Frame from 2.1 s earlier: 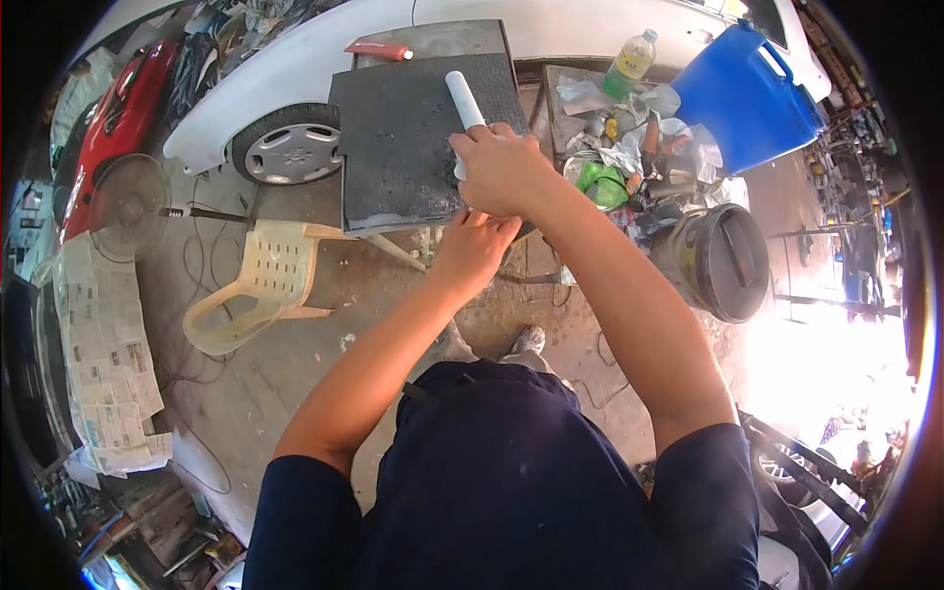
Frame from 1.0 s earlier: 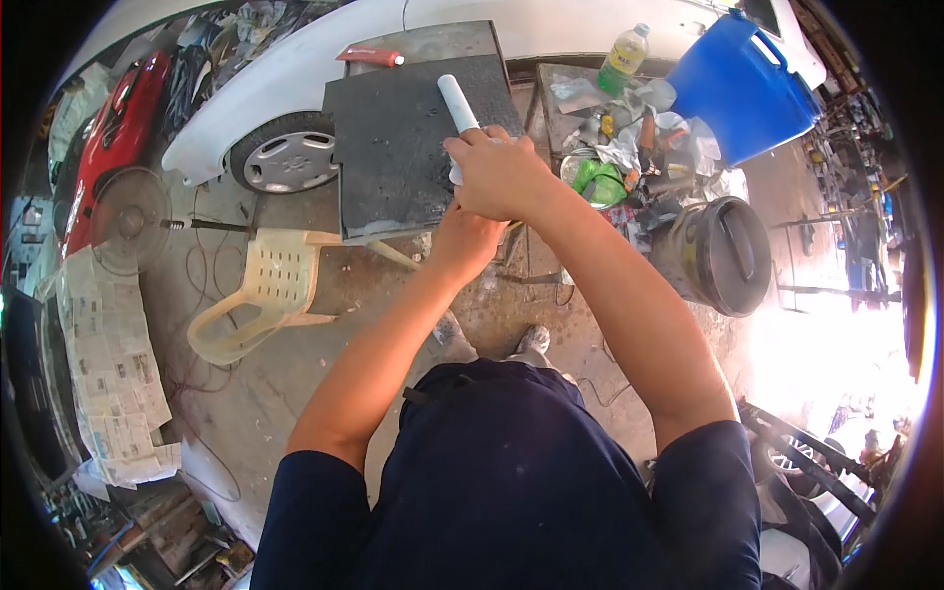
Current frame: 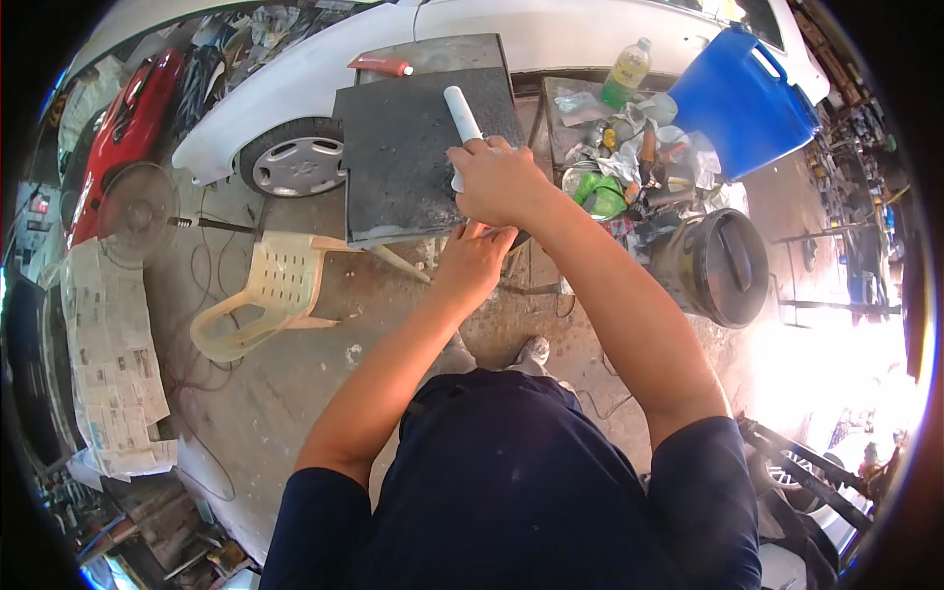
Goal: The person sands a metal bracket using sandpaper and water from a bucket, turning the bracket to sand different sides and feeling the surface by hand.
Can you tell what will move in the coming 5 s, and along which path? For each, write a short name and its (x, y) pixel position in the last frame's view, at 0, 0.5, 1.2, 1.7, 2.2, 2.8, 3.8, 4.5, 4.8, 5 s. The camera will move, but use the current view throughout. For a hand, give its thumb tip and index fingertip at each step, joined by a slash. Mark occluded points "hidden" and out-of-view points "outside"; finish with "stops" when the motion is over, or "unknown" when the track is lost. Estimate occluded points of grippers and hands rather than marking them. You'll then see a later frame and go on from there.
white metal bracket with tube handle: (470, 136) (471, 161) (486, 166) (483, 164) (481, 166) (476, 168) (427, 152) (436, 154) (427, 103) (422, 106)
dark folded sandpaper pad: (518, 237) hidden hidden (712, 271) (724, 259) (514, 250) (518, 218) (525, 204) (493, 170) (499, 182)
left hand: (498, 247)/(518, 227) (496, 246)/(507, 231) (490, 284)/(498, 262) (461, 183)/(468, 201) (436, 140)/(441, 129) (489, 151)/(464, 119) (425, 169)/(440, 147) (433, 164)/(436, 147) (460, 134)/(457, 128) (457, 137)/(458, 126)
right hand: (464, 188)/(463, 169) (480, 169)/(487, 126) (684, 297)/(693, 290) (707, 279)/(700, 268) (721, 264)/(724, 264) (518, 235)/(507, 234) (516, 202)/(519, 202) (520, 203)/(528, 205) (480, 167)/(501, 171) (482, 182)/(507, 182)

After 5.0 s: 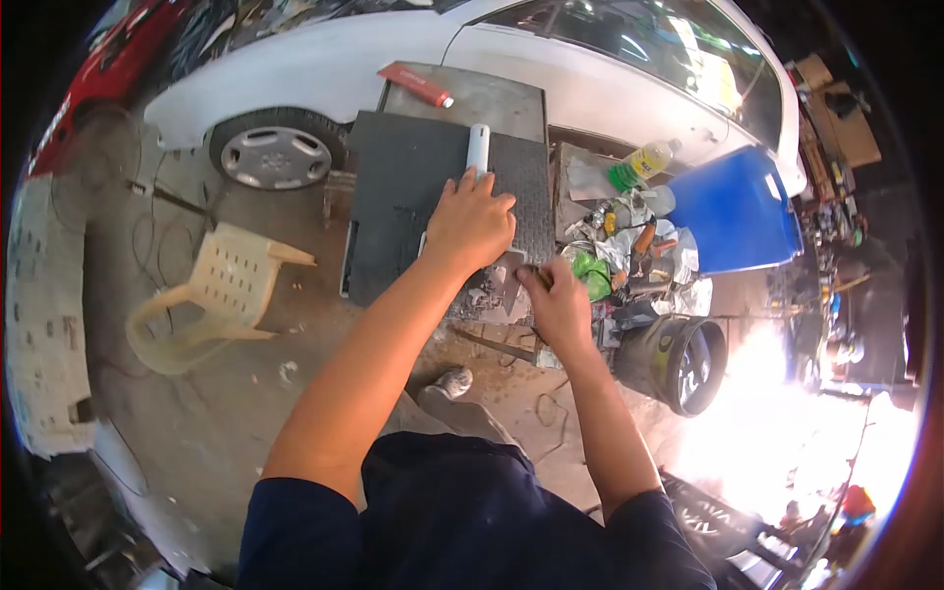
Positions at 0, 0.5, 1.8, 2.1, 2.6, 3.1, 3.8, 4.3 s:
white metal bracket with tube handle: (478, 165) (460, 168) (509, 195) (529, 234) (539, 242) (531, 174) (531, 171) (537, 216)
dark folded sandpaper pad: (537, 276) (529, 284) (667, 346) (682, 358) (701, 372) (534, 271) (527, 286) hidden
left hand: (503, 212)/(503, 197) (500, 212)/(494, 199) (535, 261)/(530, 245) (518, 296)/(539, 243) (531, 248)/(530, 233) (527, 218)/(525, 199) (530, 218)/(529, 202) (530, 291)/(539, 244)
right hand: (522, 273)/(543, 277) (514, 275)/(539, 273) (668, 346)/(672, 342) (700, 374)/(700, 375) (698, 371)/(700, 371) (527, 275)/(529, 278) (519, 289)/(524, 292) (698, 357)/(701, 356)

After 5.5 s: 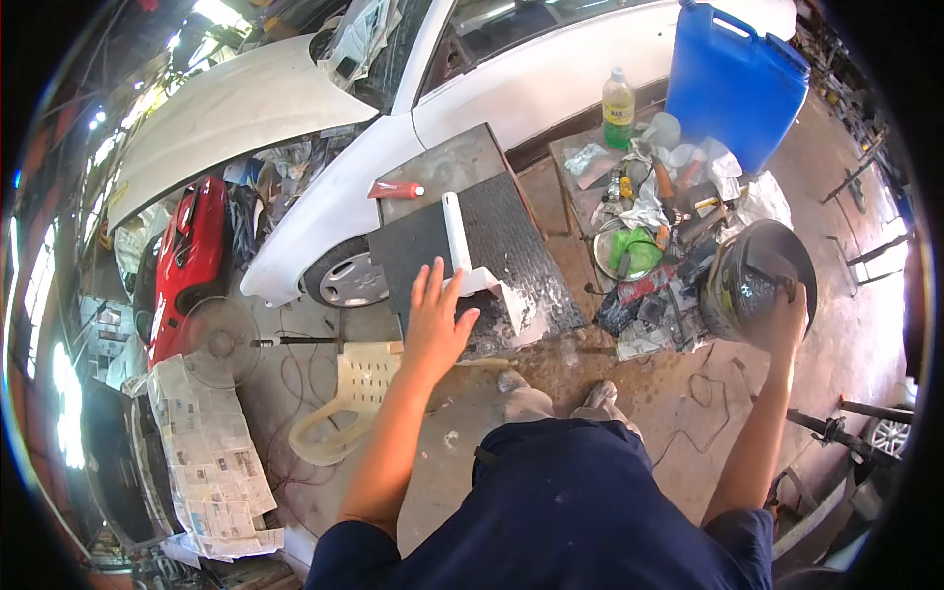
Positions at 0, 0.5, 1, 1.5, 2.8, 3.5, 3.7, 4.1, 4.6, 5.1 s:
white metal bracket with tube handle: (470, 279) (455, 283) (474, 289) (475, 291) (484, 291) (486, 291) (481, 290) (463, 285) stops
dark folded sandpaper pad: (786, 289) (509, 288) (488, 285) (502, 285) hidden hidden (468, 330) (544, 391) (757, 340) (756, 293)
left hand: (476, 312)/(460, 272) (475, 274)/(482, 241) (494, 238)/(487, 247) (490, 235)/(482, 246) (491, 236)/(486, 244) (492, 237)/(487, 245) (487, 235)/(487, 238) (425, 301)/(432, 295) (444, 345)/(428, 303) (426, 356)/(412, 325)
right hand: (783, 289)/(788, 286) (497, 290)/(517, 289) (483, 282)/(499, 291) (492, 277)/(509, 291) (442, 295)/(460, 301) (438, 296)/(456, 302) (458, 328)/(477, 332) (538, 387)/(553, 384) (749, 339)/(760, 331) (763, 305)/(760, 291)

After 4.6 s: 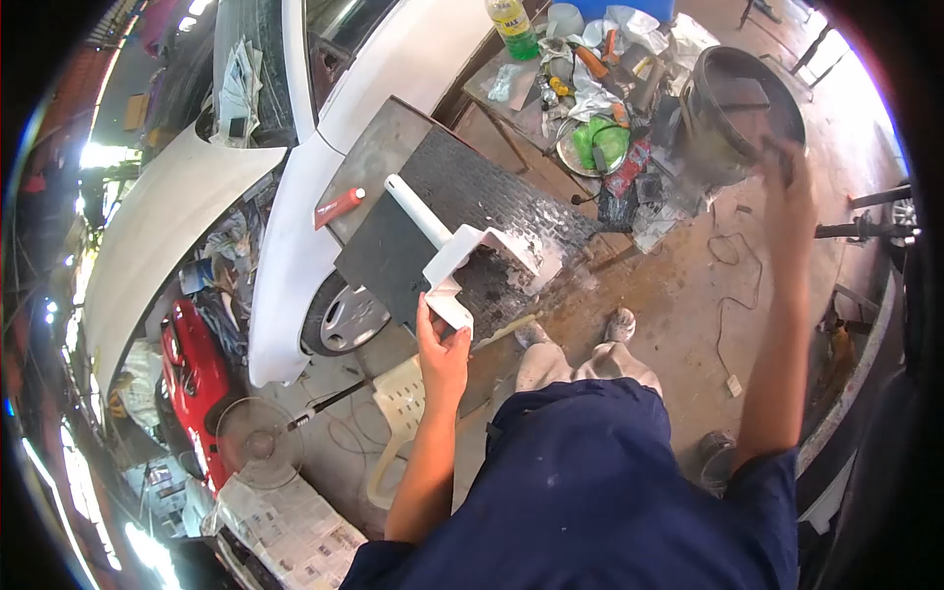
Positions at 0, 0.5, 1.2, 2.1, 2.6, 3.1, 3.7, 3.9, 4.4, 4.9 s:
white metal bracket with tube handle: (450, 255) (448, 256) (458, 248) (461, 231) (461, 232) (458, 247) (473, 237) stops
dark folded sandpaper pad: (776, 156) (738, 123) hidden (742, 117) (652, 167) (519, 246) (531, 244) (533, 246) (538, 250) (548, 238)
left hand: (465, 328)/(425, 294) (452, 350)/(421, 325) (469, 248)/(477, 225) (472, 242)/(429, 222) (481, 277)/(443, 210) (422, 225)/(436, 208) (435, 210)/(445, 215) stops
right hand: (768, 159)/(773, 146) (751, 131)/(741, 119) (755, 124)/(748, 113) (747, 125)/(748, 112) (755, 113)/(749, 100) (516, 246)/(525, 215) (515, 246)/(539, 223) (523, 220)/(542, 198) (529, 244)/(539, 218) (536, 243)/(551, 212)

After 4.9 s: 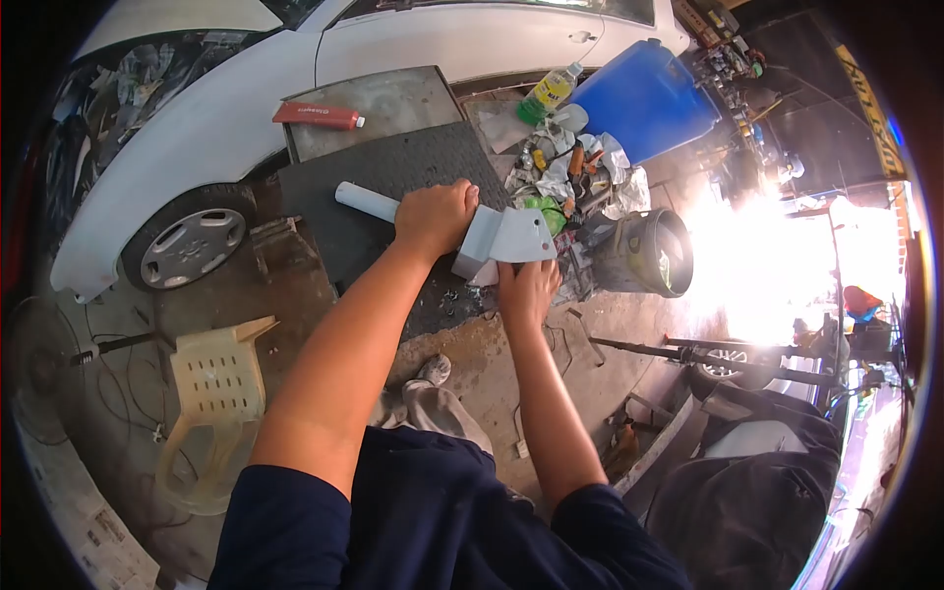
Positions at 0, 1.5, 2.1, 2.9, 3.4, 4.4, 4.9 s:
white metal bracket with tube handle: (484, 236) (475, 237) (471, 236) (468, 235) (564, 247) (482, 260) (460, 264)
dark folded sandpaper pad: (516, 268) hidden hidden hidden (682, 254) (527, 266) (525, 256)
left hand: (476, 190)/(462, 198) (477, 188)/(460, 198) (474, 189)/(459, 197) (512, 283)/(516, 253) (554, 264)/(577, 221) (467, 303)/(486, 257) (445, 312)/(458, 264)
right hand: (504, 267)/(529, 250) (506, 237)/(512, 220) (668, 251)/(670, 247) (663, 253)/(665, 251) (681, 254)/(678, 250) (521, 267)/(524, 265) (521, 258)/(519, 254)

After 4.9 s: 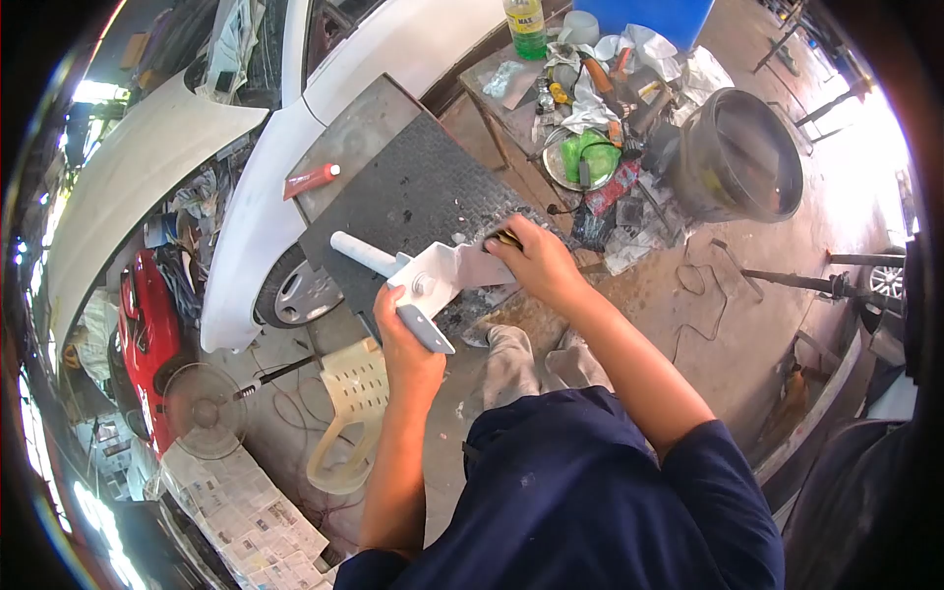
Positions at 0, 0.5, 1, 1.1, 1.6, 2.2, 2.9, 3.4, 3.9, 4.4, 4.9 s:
white metal bracket with tube handle: (420, 277) (423, 281) (424, 274) (427, 269) (427, 272) (416, 283) (401, 295) (420, 274) stops
dark folded sandpaper pad: (503, 239) (498, 234) (524, 260) (546, 262) (589, 234) (640, 202) (469, 307) (470, 297) (467, 294) (454, 287) hidden
left hand: (424, 325)/(397, 287) (425, 334)/(397, 293) (430, 317)/(400, 277) (432, 299)/(405, 254) (427, 291)/(418, 238) (549, 361)/(524, 323) (480, 339)/(476, 310) (494, 328)/(486, 301) (487, 324)/(485, 301) (485, 303)/(485, 276) (478, 315)/(478, 294)
right hand: (491, 246)/(500, 237) (483, 240)/(495, 235) (510, 265)/(528, 257) (537, 268)/(551, 261) (757, 156)/(752, 143) (648, 218)/(637, 183) (377, 295)/(371, 235) (407, 302)/(380, 232) (406, 297)/(394, 240) (404, 295)/(404, 258) (408, 298)/(408, 262)

